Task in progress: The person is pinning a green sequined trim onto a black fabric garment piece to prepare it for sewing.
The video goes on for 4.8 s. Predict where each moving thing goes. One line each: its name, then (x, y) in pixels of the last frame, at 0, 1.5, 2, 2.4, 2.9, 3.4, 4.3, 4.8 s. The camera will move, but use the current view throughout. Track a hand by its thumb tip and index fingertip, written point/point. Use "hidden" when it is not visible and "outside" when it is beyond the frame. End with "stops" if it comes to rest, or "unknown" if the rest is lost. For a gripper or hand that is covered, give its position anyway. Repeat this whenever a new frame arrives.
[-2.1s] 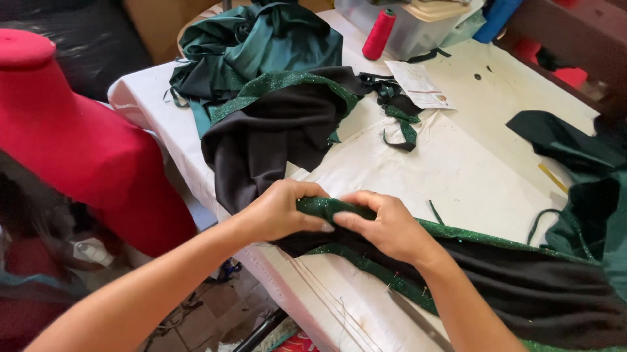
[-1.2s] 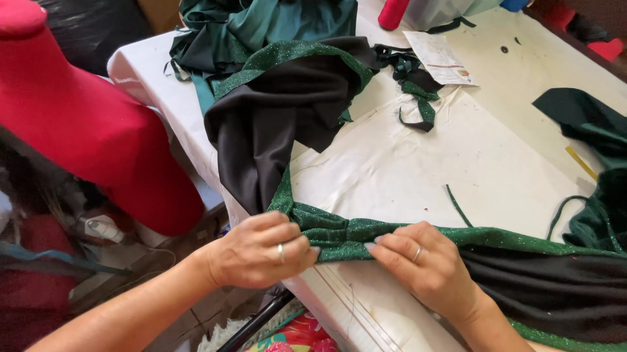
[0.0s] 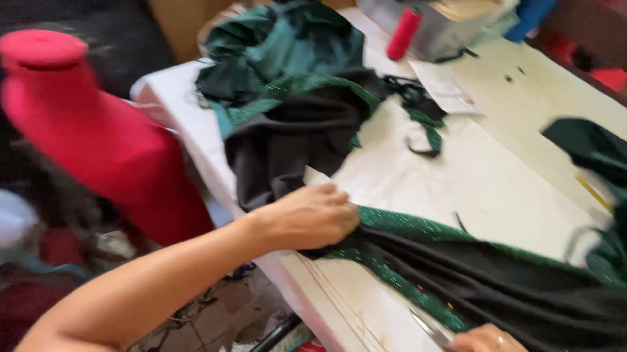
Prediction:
black fabric piece with green sequined trim: (367, 242) hidden (525, 115) (488, 162) (422, 246) (409, 243) (398, 246) (422, 251)
blue thread snips: hidden hidden outside outside outside outside (428, 255) (423, 285)
dark green satin bodice: (609, 244) outside outside outside outside stops
right hand: outside/(438, 345) outside outside outside outside outside (420, 255)/(431, 271) (415, 287)/(433, 295)

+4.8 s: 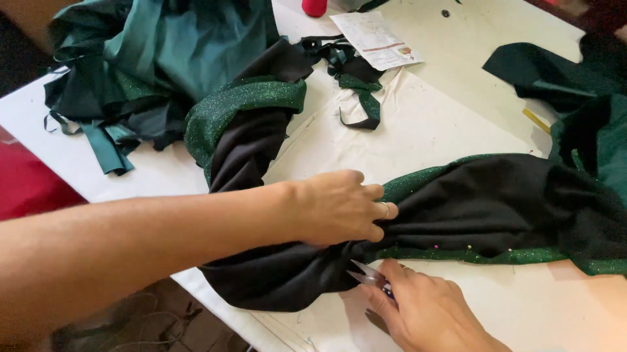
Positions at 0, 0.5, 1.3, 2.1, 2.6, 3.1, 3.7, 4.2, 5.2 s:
black fabric piece with green sequined trim: (367, 246) (366, 253) (362, 245) (366, 243) (370, 240) (371, 237) (375, 235) stops
blue thread snips: (377, 281) (385, 291) (417, 248) (408, 296) (394, 293) (388, 291) (389, 288) (388, 284) (385, 283)
left hand: (346, 230)/(365, 237) (352, 230)/(355, 232) (360, 236)/(360, 236) (356, 231)/(336, 241) (355, 239)/(331, 253) (354, 238)/(330, 254) (357, 238)/(333, 253) (355, 237)/(335, 253) (356, 238)/(339, 248)
right hand: (366, 289)/(389, 289) (371, 299)/(393, 295) (379, 261)/(407, 249) (416, 272)/(388, 299) (394, 267)/(384, 304) (390, 266)/(374, 300) (388, 260)/(369, 293) (388, 259)/(370, 289) (384, 257)/(372, 288)

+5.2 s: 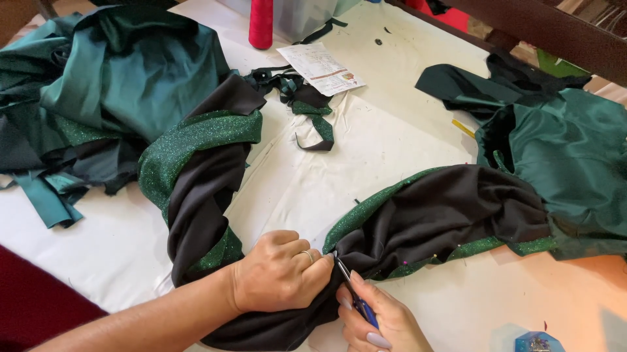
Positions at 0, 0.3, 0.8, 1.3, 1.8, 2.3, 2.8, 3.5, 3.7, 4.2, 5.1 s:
black fabric piece with green sequined trim: (343, 251) (343, 251) (344, 251) (344, 251) (344, 251) (335, 247) (331, 251) (331, 255) (324, 256) (316, 264) (342, 276)
blue thread snips: (357, 296) (356, 296) (353, 296) (353, 296) (354, 299) (381, 292) (477, 327) (489, 318) (493, 314) stops
left hand: (324, 259)/(310, 271) (325, 258)/(308, 273) (324, 258)/(307, 276) (324, 258)/(309, 274) (325, 260)/(309, 274) (312, 219)/(303, 216) (303, 227)/(291, 221) (317, 273)/(298, 257) (308, 278)/(307, 266) (301, 275)/(301, 261) (330, 320)/(324, 305)
right hand: (353, 271)/(346, 304) (353, 272)/(344, 304) (349, 272)/(340, 305) (349, 272)/(341, 307) (353, 274)/(342, 309) (386, 264)/(358, 293) (455, 332)/(467, 322) (393, 288)/(397, 280) (357, 266)/(355, 256) (332, 275)/(338, 253) (511, 207)/(523, 178)

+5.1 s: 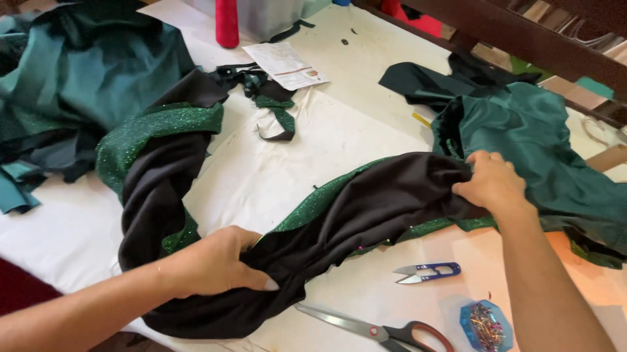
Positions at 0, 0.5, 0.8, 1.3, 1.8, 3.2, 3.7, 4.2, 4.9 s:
black fabric piece with green sequined trim: (299, 254) (264, 264) (265, 259) (257, 259) (257, 261) (244, 258) stops
left hand: (274, 285)/(271, 274) (225, 290)/(225, 280) (223, 284)/(219, 253) (262, 191)/(259, 195) (207, 243)/(212, 236) (204, 242)/(209, 243) (203, 244)/(209, 243) (204, 250)/(208, 249) (218, 252)/(220, 241)
right hand: (458, 187)/(470, 161) (464, 190)/(459, 167) (448, 209)/(435, 182) (364, 260)/(352, 244) (299, 284)/(285, 234) (225, 238)/(225, 233) (232, 233)/(227, 232) (230, 221)/(227, 227) (221, 219)/(220, 226)

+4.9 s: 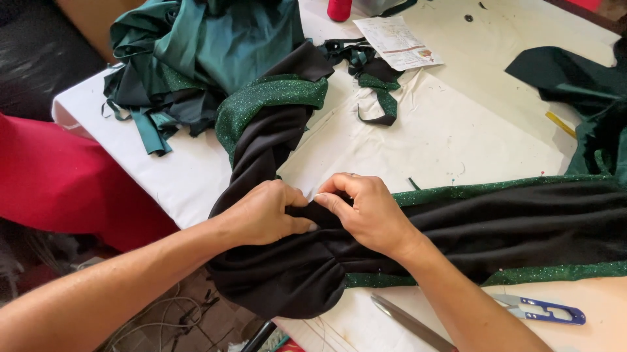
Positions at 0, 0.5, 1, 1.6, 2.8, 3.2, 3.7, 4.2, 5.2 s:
black fabric piece with green sequined trim: (331, 240) (332, 239) (332, 239) (334, 243) (338, 242) (338, 242) (337, 242) (338, 242) (339, 256)
left hand: (306, 225)/(308, 215) (301, 219)/(305, 215) (296, 216)/(299, 215) (309, 223)/(308, 222) (311, 228)/(312, 225) (321, 238)/(320, 226) (315, 233)/(316, 223) (315, 233)/(316, 223) (289, 298)/(297, 285)
right hand: (317, 194)/(314, 201) (328, 216)/(326, 210) (338, 212)/(335, 212) (333, 234)/(331, 210) (342, 209)/(340, 212) (345, 231)/(342, 218) (347, 228)/(357, 223) (348, 220)/(348, 220) (393, 246)/(385, 248)

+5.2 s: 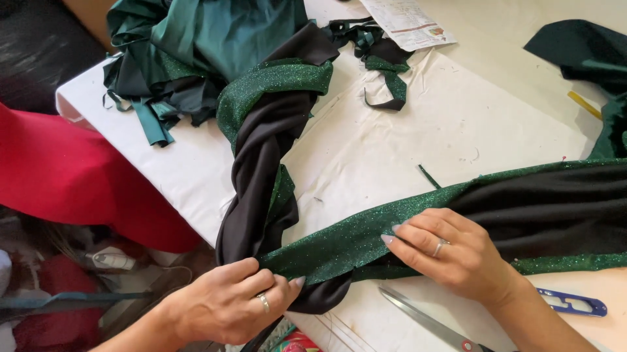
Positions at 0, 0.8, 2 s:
black fabric piece with green sequined trim: (343, 249) (346, 248) (342, 232)
left hand: (291, 294)/(299, 280) (287, 296)/(297, 284) (269, 214)/(277, 211)
right hand: (399, 240)/(391, 242) (404, 248)/(393, 248) (421, 186)/(419, 185)

